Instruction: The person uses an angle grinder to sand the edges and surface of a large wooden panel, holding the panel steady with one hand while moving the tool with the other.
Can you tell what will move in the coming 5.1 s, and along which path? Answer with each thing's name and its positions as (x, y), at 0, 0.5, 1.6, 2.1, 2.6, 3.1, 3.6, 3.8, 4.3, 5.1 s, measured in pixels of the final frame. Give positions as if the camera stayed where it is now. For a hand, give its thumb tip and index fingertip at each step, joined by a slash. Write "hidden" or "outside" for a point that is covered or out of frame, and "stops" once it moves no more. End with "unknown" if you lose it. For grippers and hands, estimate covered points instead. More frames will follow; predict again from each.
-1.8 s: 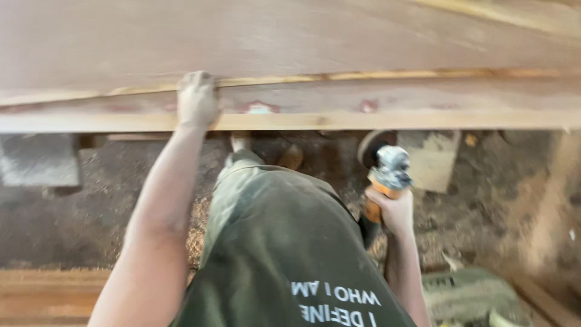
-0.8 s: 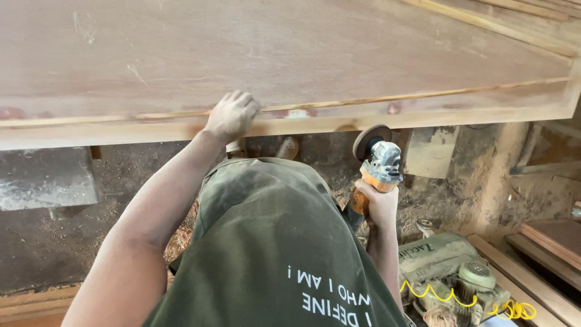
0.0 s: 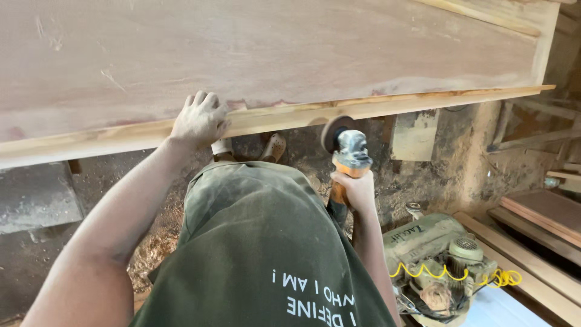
orange angle grinder: (350, 165) (297, 135) (470, 134) (388, 121) (335, 126) (429, 129) (474, 126) (474, 127) (439, 144) (402, 134)
long thin wooden strip: (272, 110) (265, 106) (357, 114) (334, 106) (296, 107) (352, 107) (344, 110) (364, 103) (358, 107) (346, 109)
left hand: (227, 121)/(223, 109) (224, 123)/(219, 111) (268, 130)/(256, 122) (261, 122)/(251, 113) (249, 118)/(242, 108) (245, 130)/(235, 122) (221, 131)/(212, 123) (296, 120)/(288, 102) (336, 111)/(339, 103) (327, 114)/(326, 107)
right hand: (333, 173)/(337, 164) (292, 151)/(300, 143) (459, 131)/(461, 126) (379, 131)/(381, 124) (330, 138)/(337, 131) (418, 136)/(419, 131) (463, 126)/(464, 121) (462, 130)/(462, 124) (427, 149)/(428, 145) (396, 144)/(398, 140)

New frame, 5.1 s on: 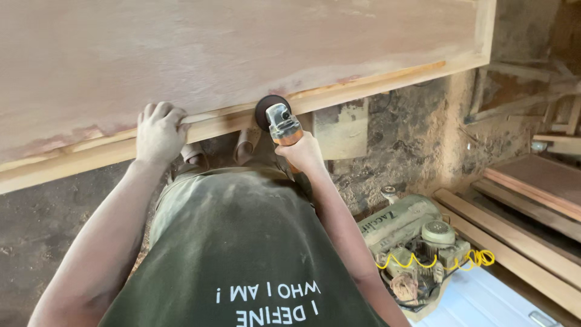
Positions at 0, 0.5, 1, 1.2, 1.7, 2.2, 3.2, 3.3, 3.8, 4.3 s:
orange angle grinder: (287, 135) (338, 122) (414, 104) (404, 102) (351, 110) (291, 118) (320, 108) (330, 113) (405, 107) (317, 129)
long thin wooden strip: (213, 114) (236, 110) (238, 114) (236, 114) (223, 115) (218, 115) (243, 105) (247, 103) (235, 109) (182, 124)
left hand: (187, 124)/(184, 115) (178, 131)/(174, 123) (178, 133)/(174, 123) (180, 131)/(177, 121) (184, 132)/(182, 121) (184, 131)/(181, 120) (178, 130)/(173, 123) (179, 129)/(174, 122) (169, 134)/(164, 122) (139, 142)/(126, 124)
right hand: (278, 149)/(287, 142) (327, 133)/(334, 127) (400, 105)/(402, 99) (392, 104)/(394, 98) (338, 120)/(341, 113) (287, 133)/(297, 125) (316, 123)/(322, 116) (326, 124)/(331, 119) (392, 108)/(394, 102) (306, 143)/(312, 138)

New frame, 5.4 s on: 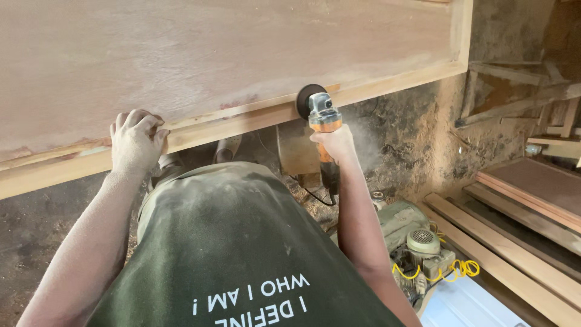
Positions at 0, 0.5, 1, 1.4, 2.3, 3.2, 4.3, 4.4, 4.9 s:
orange angle grinder: (325, 126) (343, 117) (338, 114) (344, 107) (346, 117) (280, 169) (244, 175) (240, 175) (181, 174)
long thin wooden strip: (172, 126) (174, 126) (180, 121) (181, 121) (166, 120) (8, 167) (77, 130) (84, 129) (92, 128)
left hand: (166, 133)/(161, 125) (166, 133)/(161, 126) (162, 132)/(156, 126) (162, 133)/(156, 127) (153, 131)/(148, 122) outside outside outside (45, 143)/(45, 136)
right hand: (314, 137)/(319, 132) (329, 125)/(331, 116) (324, 125)/(328, 120) (329, 116)/(331, 109) (332, 127)/(336, 119) (277, 168)/(271, 158) (238, 182)/(236, 170) (232, 183)/(231, 171) (169, 190)/(172, 175)

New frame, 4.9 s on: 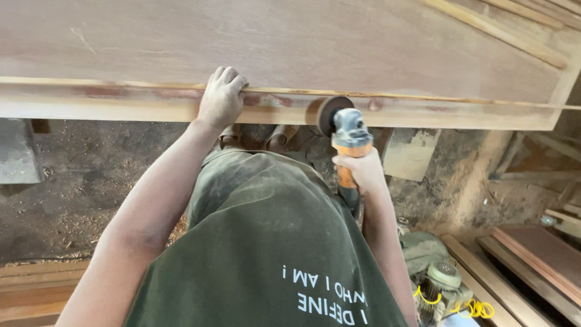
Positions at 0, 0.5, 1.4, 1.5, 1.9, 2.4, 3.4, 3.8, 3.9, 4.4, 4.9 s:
orange angle grinder: (351, 150) (306, 130) (379, 139) (389, 140) (426, 141) (467, 140) (384, 155) (357, 159) (350, 156) (331, 128) (376, 133)
long thin wooden strip: (281, 91) (263, 93) (320, 99) (328, 100) (345, 103) (348, 103) (271, 95) (264, 89) (263, 84) (267, 85) (310, 95)
left hand: (240, 91)/(243, 86) (240, 95)/(242, 90) (250, 100)/(251, 95) (251, 100)/(252, 97) (244, 102)/(244, 101) (237, 104)/(238, 100) (283, 99)/(289, 88) (248, 90)/(257, 86) (247, 90)/(254, 85) (242, 92)/(250, 82) (248, 94)/(248, 85)
right hand: (336, 160)/(339, 148) (293, 144)/(297, 137) (366, 146)/(368, 140) (376, 146)/(377, 140) (414, 146)/(415, 139) (459, 138)/(458, 134) (372, 159)/(373, 150) (343, 164)/(347, 154) (335, 162)/(339, 154) (316, 140)/(320, 135) (363, 144)/(366, 139)

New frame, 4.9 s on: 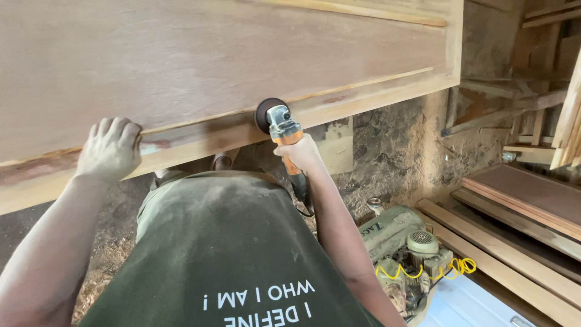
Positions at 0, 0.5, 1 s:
orange angle grinder: (287, 137) (348, 127) (391, 114)
long thin wooden strip: (209, 118) (243, 114) (241, 118)
right hand: (277, 152)/(281, 144) (337, 136)/(338, 132) (380, 116)/(380, 111)

